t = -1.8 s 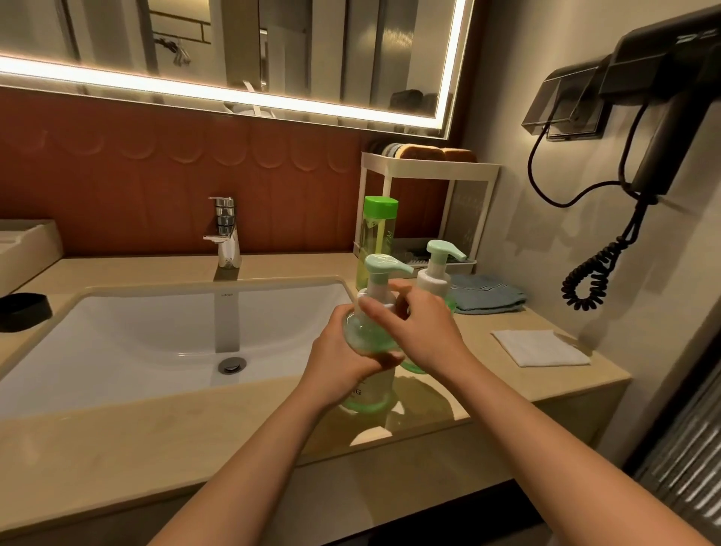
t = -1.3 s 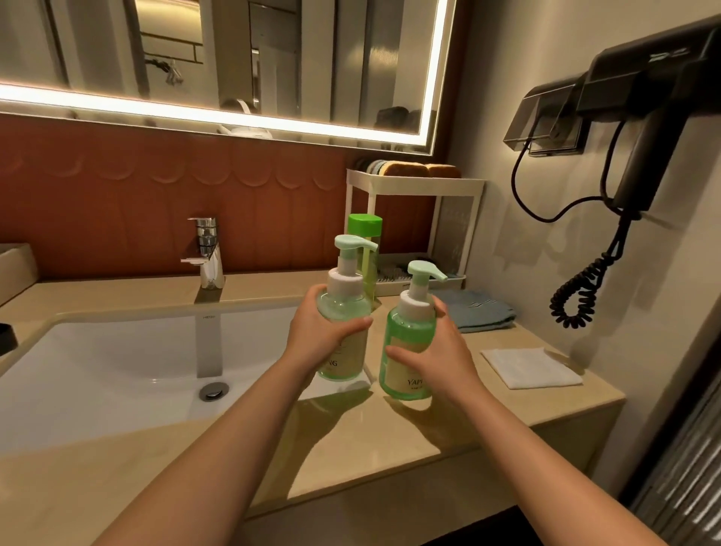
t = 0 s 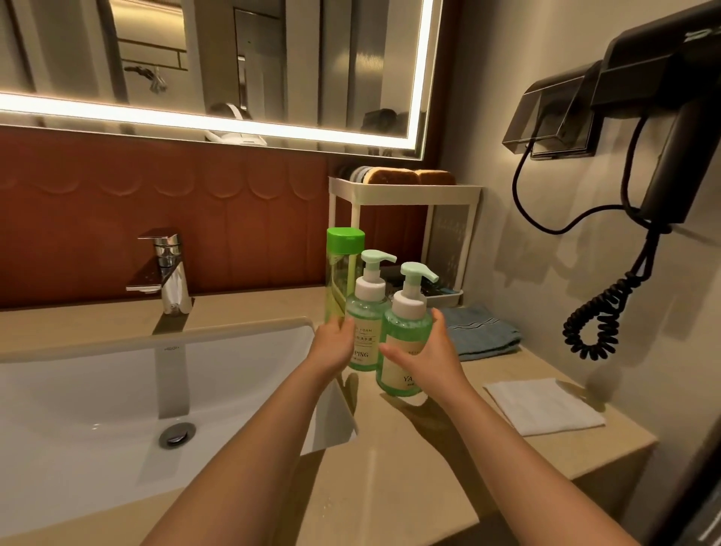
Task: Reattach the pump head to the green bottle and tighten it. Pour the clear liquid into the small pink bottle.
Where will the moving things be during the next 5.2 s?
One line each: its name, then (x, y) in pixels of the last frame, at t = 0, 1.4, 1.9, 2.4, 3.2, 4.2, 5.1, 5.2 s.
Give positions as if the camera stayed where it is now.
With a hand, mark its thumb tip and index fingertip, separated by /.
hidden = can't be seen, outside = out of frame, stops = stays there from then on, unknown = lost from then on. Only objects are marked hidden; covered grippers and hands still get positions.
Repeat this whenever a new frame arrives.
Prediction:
pale green pump bottle: (366, 323) (174, 421) hidden hidden hidden hidden hidden hidden
left hand: (353, 312)/(352, 316) outside unknown
right hand: (375, 345)/(426, 305) outside outside outside outside outside outside outside

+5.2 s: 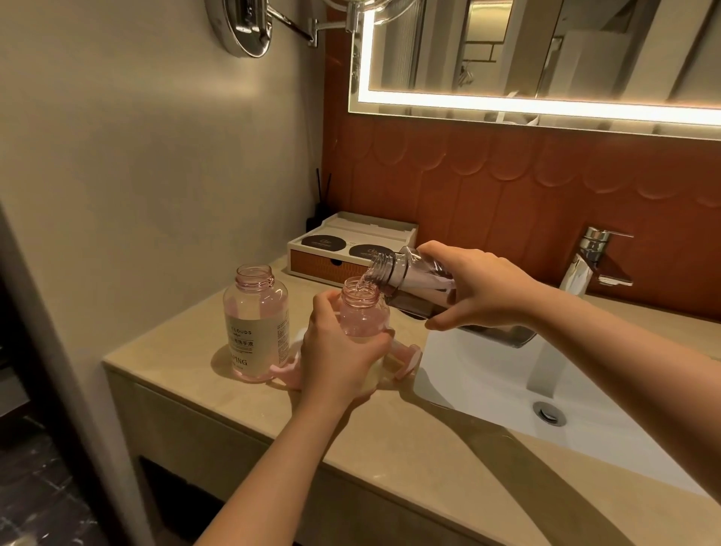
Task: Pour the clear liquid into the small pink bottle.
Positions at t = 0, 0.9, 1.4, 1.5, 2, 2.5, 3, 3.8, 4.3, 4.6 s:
tall clear bottle: (449, 296) (453, 290) (457, 288) (457, 288) (459, 286) (458, 284) (457, 281) (457, 276) stops
right hand: (419, 321)/(407, 249) (423, 316)/(408, 244) (427, 316)/(411, 243) (427, 316)/(411, 243) (430, 316)/(412, 243) (429, 315)/(408, 242) (429, 314)/(409, 244) (431, 312)/(406, 242) stops

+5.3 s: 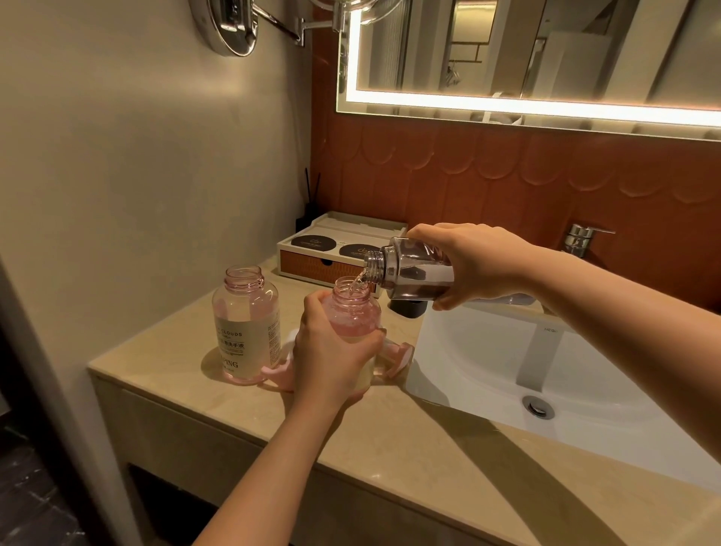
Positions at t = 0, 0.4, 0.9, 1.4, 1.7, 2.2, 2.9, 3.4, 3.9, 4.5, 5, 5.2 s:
small pink bottle: (247, 326) (247, 326) (247, 326) (247, 326) (247, 326) (247, 326) (231, 345) (343, 380) (399, 403) (409, 400) stops
tall clear bottle: (451, 271) (449, 272) (444, 291) (442, 309) (441, 315) (451, 338) (463, 351) (506, 365) (528, 376) (529, 350) (529, 333) (531, 327)
left hand: (384, 332)/(331, 284) (384, 332)/(333, 285) (385, 333)/(333, 285) (385, 332)/(332, 284) (388, 331)/(333, 282) (296, 296)/(268, 264) (262, 332)/(218, 302) (391, 392)/(341, 328) (435, 413)/(390, 359) (445, 410)/(408, 347) stops
right hand: (430, 306)/(401, 239) (428, 305)/(400, 239) (413, 318)/(397, 243) (407, 322)/(408, 258) (407, 320)/(415, 261) (410, 329)/(435, 275) (423, 348)/(444, 281) (465, 378)/(470, 284) (493, 401)/(478, 295) (491, 386)/(469, 277) (496, 376)/(464, 269) (498, 374)/(464, 270)

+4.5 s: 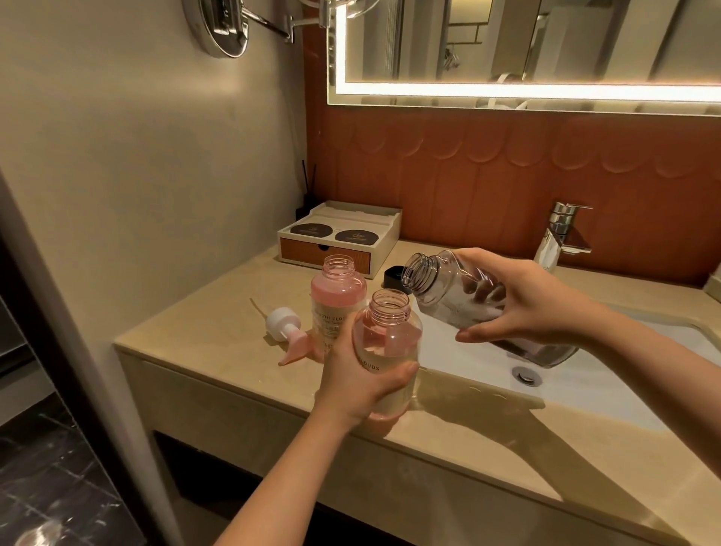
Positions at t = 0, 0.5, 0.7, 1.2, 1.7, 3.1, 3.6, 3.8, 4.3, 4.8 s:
tall clear bottle: (488, 308) (488, 294) (489, 289) (489, 283) (488, 279) (483, 275) (487, 273) stops
right hand: (455, 340)/(438, 249) (459, 331)/(433, 243) (461, 330)/(433, 243) (462, 328)/(429, 241) (463, 327)/(428, 241) (460, 320)/(424, 236) (466, 318)/(429, 235) stops

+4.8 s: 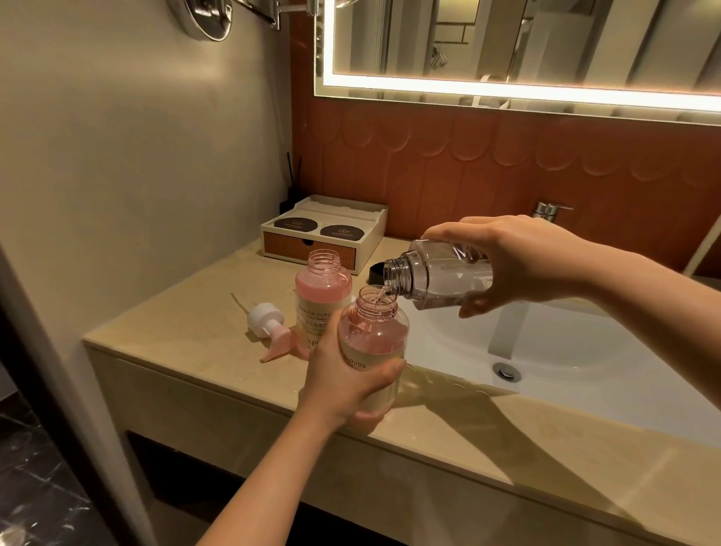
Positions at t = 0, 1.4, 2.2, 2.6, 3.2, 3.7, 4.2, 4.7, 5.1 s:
tall clear bottle: (477, 269) (476, 266) (476, 268) (476, 267) (476, 266) (476, 264) (481, 259) stops

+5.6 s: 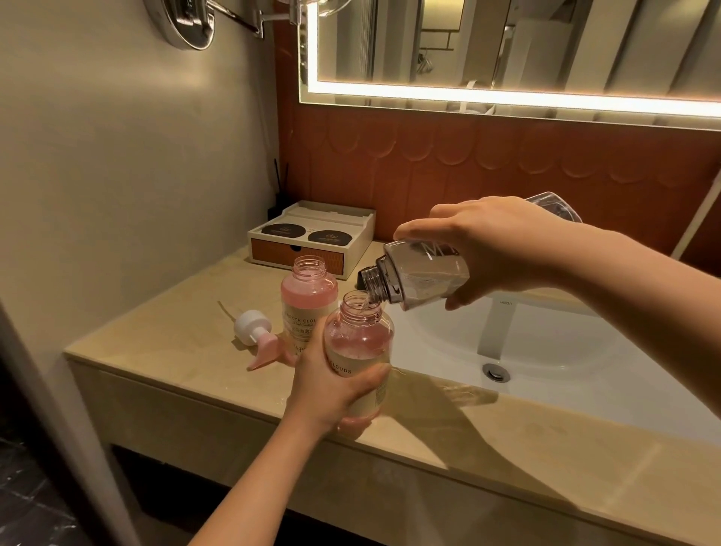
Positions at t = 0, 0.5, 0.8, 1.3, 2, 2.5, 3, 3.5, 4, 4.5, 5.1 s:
small pink bottle: (358, 359) (357, 360) (358, 360) (357, 360) (358, 362) (358, 361) (357, 362) (358, 360) (358, 359) (333, 361) (315, 358)
tall clear bottle: (466, 252) (468, 245) (468, 241) (466, 232) (453, 218) (441, 206) (435, 205) (443, 211) (448, 280) (411, 275) (357, 248)
left hand: (393, 371)/(357, 313) (393, 370)/(357, 313) (394, 372)/(358, 314) (392, 373)/(358, 316) (388, 375)/(359, 316) (390, 373)/(357, 319) (384, 377)/(358, 321) (388, 377)/(359, 318) (392, 368)/(355, 313) (375, 366)/(334, 314) (348, 367)/(316, 312)
right hand: (438, 304)/(386, 225) (438, 301)/(381, 225) (436, 302)/(376, 223) (433, 295)/(368, 219) (423, 281)/(353, 222) (421, 247)/(353, 223) (416, 242)/(349, 218) (427, 250)/(362, 216) (422, 313)/(395, 233) (378, 265)/(404, 231) (333, 238)/(363, 215)

